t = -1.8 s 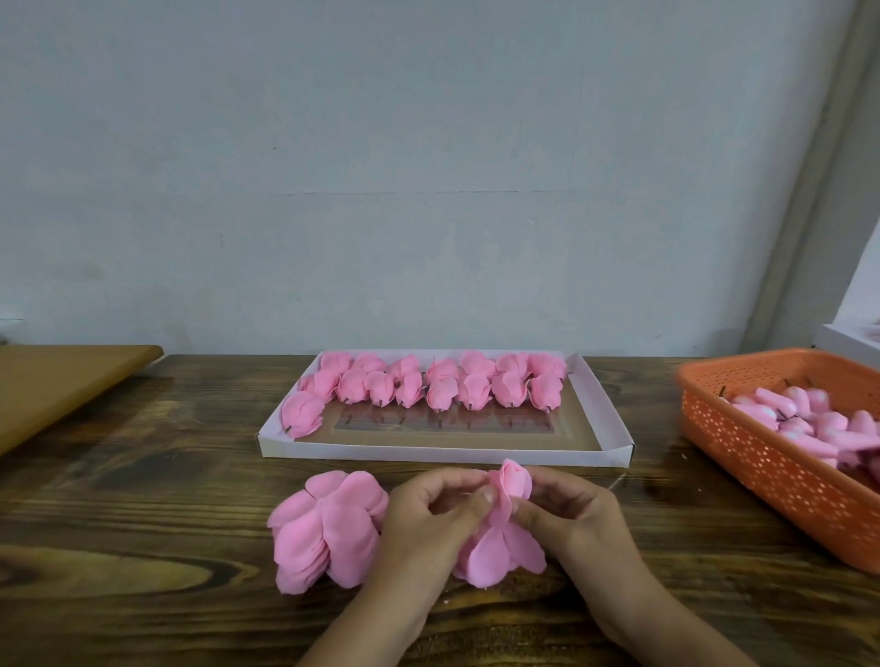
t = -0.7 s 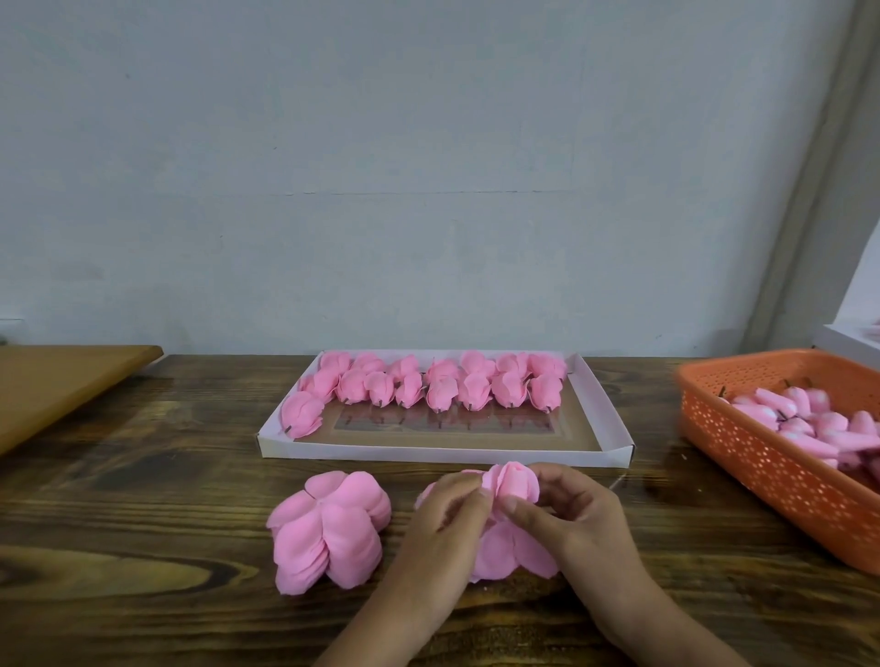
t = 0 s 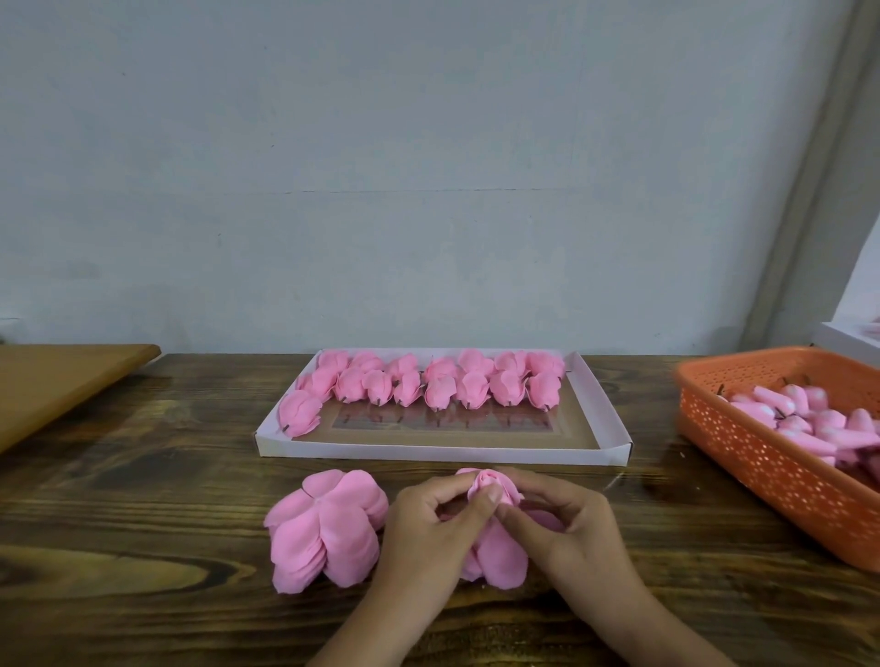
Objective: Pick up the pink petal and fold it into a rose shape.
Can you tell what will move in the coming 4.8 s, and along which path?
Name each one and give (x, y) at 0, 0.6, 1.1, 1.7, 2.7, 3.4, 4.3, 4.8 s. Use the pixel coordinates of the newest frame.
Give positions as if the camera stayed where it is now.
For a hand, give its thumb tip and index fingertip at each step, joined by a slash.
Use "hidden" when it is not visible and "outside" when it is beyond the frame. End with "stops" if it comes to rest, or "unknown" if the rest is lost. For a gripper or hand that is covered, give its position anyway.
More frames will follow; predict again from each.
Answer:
pink rose bud: (496, 492) (537, 463) (521, 470) (503, 489) (506, 493) (480, 468) (499, 482) (497, 484)
left hand: (496, 483)/(515, 499) (491, 534)/(516, 474) (502, 495)/(517, 487) (484, 487)/(481, 474) (510, 483)/(512, 472) (476, 471)/(484, 453) (499, 472)/(503, 453) (501, 476)/(507, 456)
right hand: (498, 510)/(481, 480) (534, 477)/(527, 461) (527, 484)/(512, 471) (501, 509)/(488, 480) (496, 502)/(477, 474) (510, 498)/(492, 484) (507, 502)/(501, 480) (504, 504)/(495, 479)

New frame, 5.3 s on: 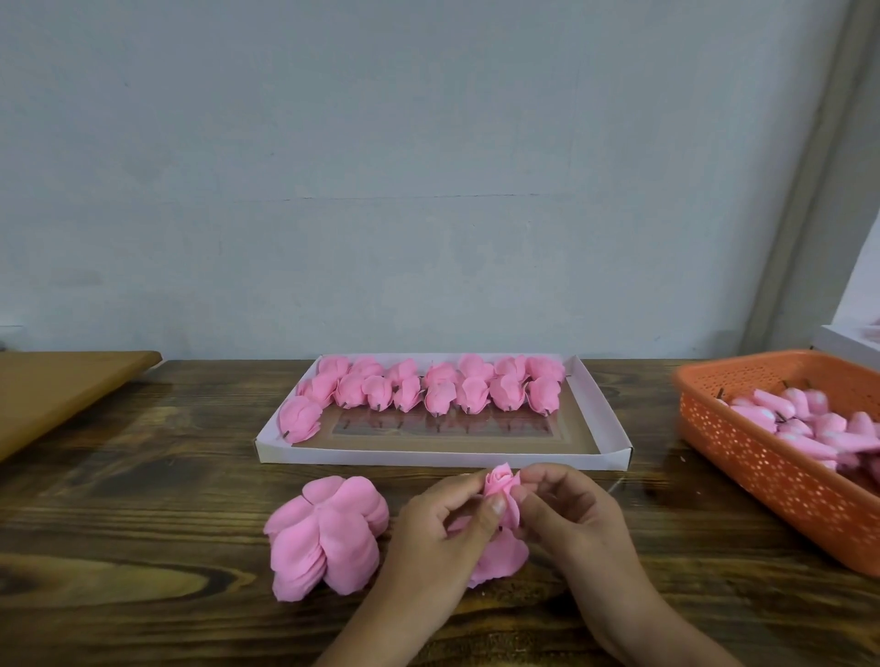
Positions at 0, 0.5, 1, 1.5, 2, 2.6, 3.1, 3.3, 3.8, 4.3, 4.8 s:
pink rose bud: (503, 492) (504, 487) (502, 487) (504, 492) (500, 497) (516, 501) (503, 495) (504, 493) (492, 496) (463, 512) (453, 507)
left hand: (502, 491)/(520, 492) (503, 490)/(517, 471) (502, 489)/(504, 469) (500, 493)/(500, 470) (495, 499)/(501, 478) (505, 501)/(517, 487) (493, 492)/(510, 478) (506, 501)/(512, 486) (558, 550)/(533, 477) (509, 479)/(526, 495) (491, 457)/(507, 502)
right hand: (510, 500)/(506, 486) (498, 501)/(489, 496) (491, 502)/(490, 490) (500, 509)/(503, 483) (495, 511)/(498, 490) (499, 516)/(500, 504) (513, 500)/(495, 481) (504, 495)/(493, 481) (510, 508)/(470, 482) (480, 524)/(442, 510) (469, 552)/(470, 582)

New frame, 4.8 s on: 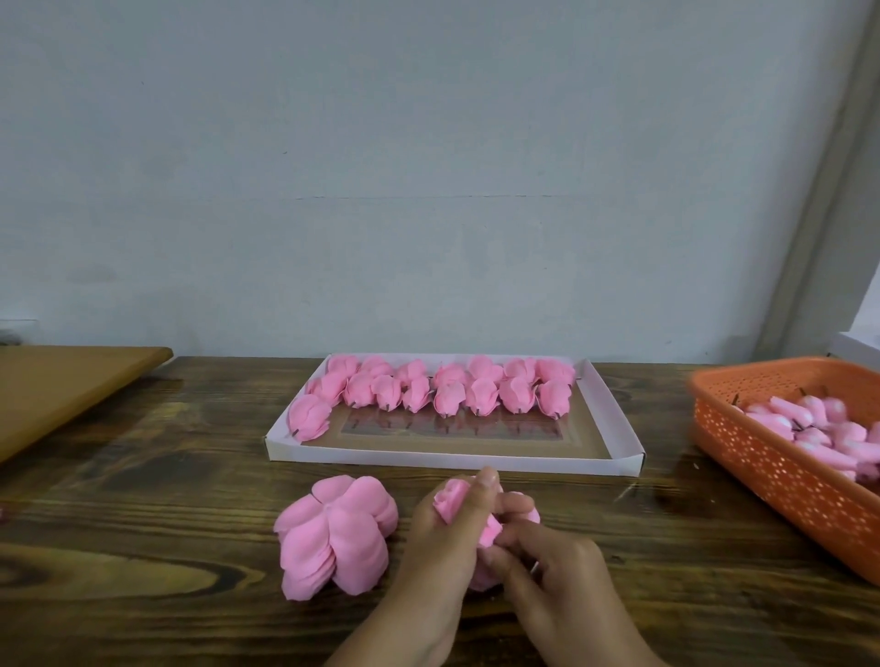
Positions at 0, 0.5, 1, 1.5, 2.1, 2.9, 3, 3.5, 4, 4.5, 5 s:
pink rose bud: (465, 510) (472, 539) (473, 536) (402, 493) (435, 510) (437, 508) (437, 509) (443, 512) (443, 511) (476, 535) (478, 538)
pink five-lobed petal sheet: hidden hidden hidden (484, 527) (492, 525) (507, 519) (511, 525) (517, 531) (524, 550) (508, 562) (502, 569)
left hand: (504, 460)/(519, 506) (483, 466)/(493, 526) (479, 443)/(479, 528) (384, 426)/(390, 468) (411, 431)/(429, 491) (417, 440)/(431, 490) (418, 438)/(432, 491) (423, 440)/(442, 495) (420, 438)/(440, 499) (473, 466)/(485, 523) (479, 473)/(492, 527)
right hand: (480, 556)/(482, 586) (471, 573)/(473, 580) (474, 574)/(482, 601) (527, 511)/(528, 498) (522, 505)/(531, 515) (551, 490)/(534, 493) (553, 488)/(539, 491) (520, 513)/(534, 519) (521, 521)/(505, 542) (509, 529)/(498, 565) (504, 532)/(485, 567)

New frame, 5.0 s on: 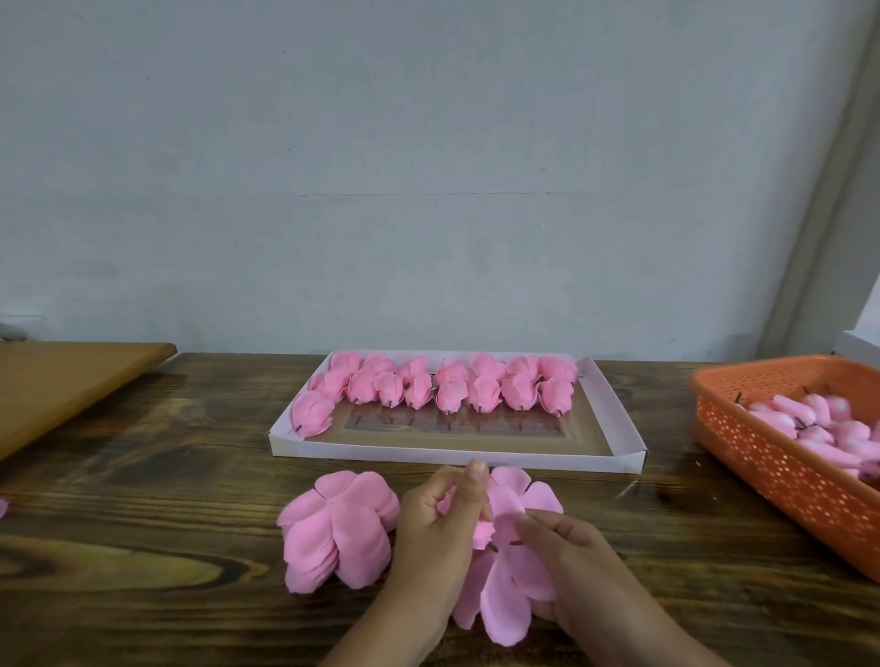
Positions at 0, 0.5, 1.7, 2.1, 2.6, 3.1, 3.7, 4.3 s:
pink rose bud: (480, 532) (471, 525) (474, 503) (493, 498) (493, 499) (496, 507) stops
pink five-lobed petal sheet: (503, 564) (501, 538) (488, 547) (507, 525) (509, 524) (516, 529) (522, 525) (527, 521)
left hand: (481, 468)/(494, 522) (468, 459)/(483, 517) (464, 451)/(485, 490) (498, 479)/(512, 474) (490, 488)/(487, 445) (501, 494)/(510, 483) (481, 476)/(512, 478) (515, 525)/(516, 479)
right hand: (506, 528)/(487, 561) (533, 548)/(486, 529) (493, 534)/(475, 500) (513, 508)/(490, 490) (512, 503)/(496, 469) (516, 509)/(496, 476) (534, 484)/(497, 479) (529, 504)/(507, 488)

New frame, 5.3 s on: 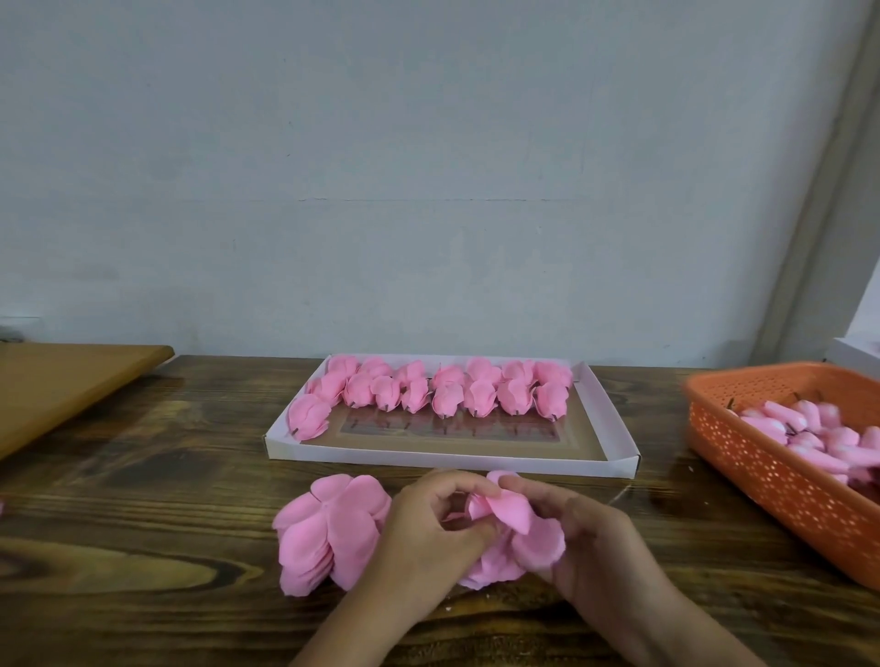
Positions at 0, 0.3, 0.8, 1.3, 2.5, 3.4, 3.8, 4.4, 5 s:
pink rose bud: (491, 509) (492, 508) (498, 512) (502, 514) (519, 482) (513, 495) (519, 484) (513, 487) (498, 502)
pink five-lobed petal sheet: (517, 523) (505, 517) (504, 518) (503, 521) (517, 492) (516, 498) (523, 493) (517, 495) (510, 512)
left hand: (501, 524)/(508, 491) (502, 518)/(504, 488) (487, 505)/(507, 488) (499, 504)/(507, 482) (521, 533)/(525, 500) (516, 492)/(498, 493) (496, 469)/(545, 530) (494, 498)/(493, 470) (572, 590)/(554, 529)
right hand: (547, 544)/(484, 506) (518, 541)/(486, 496) (512, 523)/(492, 498) (506, 521)/(491, 485) (531, 482)/(502, 474) (507, 519)/(481, 492) (535, 502)/(515, 494) (524, 517)/(496, 497) (507, 528)/(457, 508)

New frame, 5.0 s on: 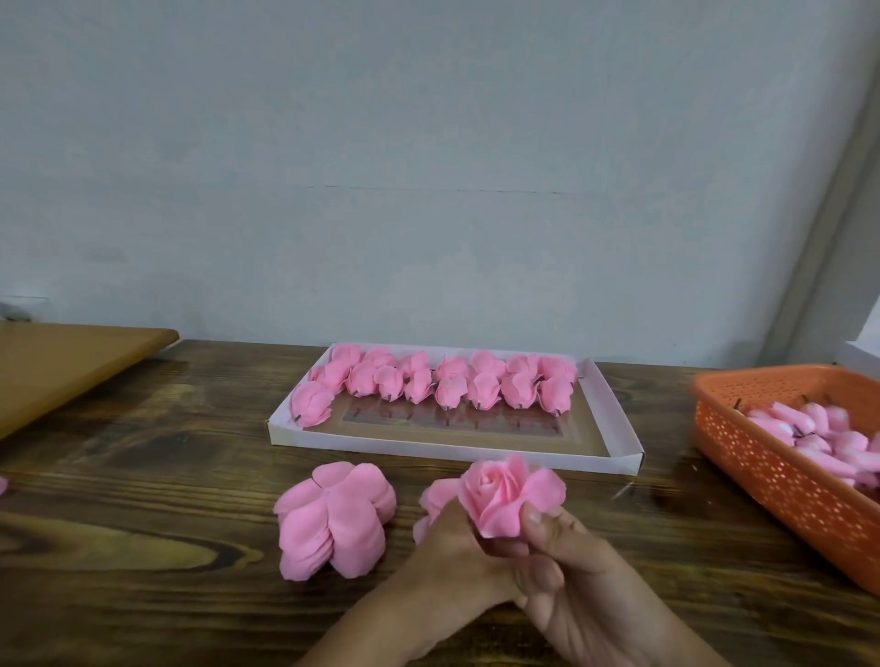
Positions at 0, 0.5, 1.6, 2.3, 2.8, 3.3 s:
left hand: (573, 583)/(556, 523) (561, 533)/(548, 486) (491, 478)/(495, 469) (502, 475)/(510, 471) (504, 485)/(504, 480) (510, 487)/(499, 458)
right hand: (510, 520)/(459, 499) (524, 529)/(475, 493) (505, 538)/(481, 483) (508, 527)/(490, 485) (501, 523)/(483, 488) (504, 505)/(493, 475)

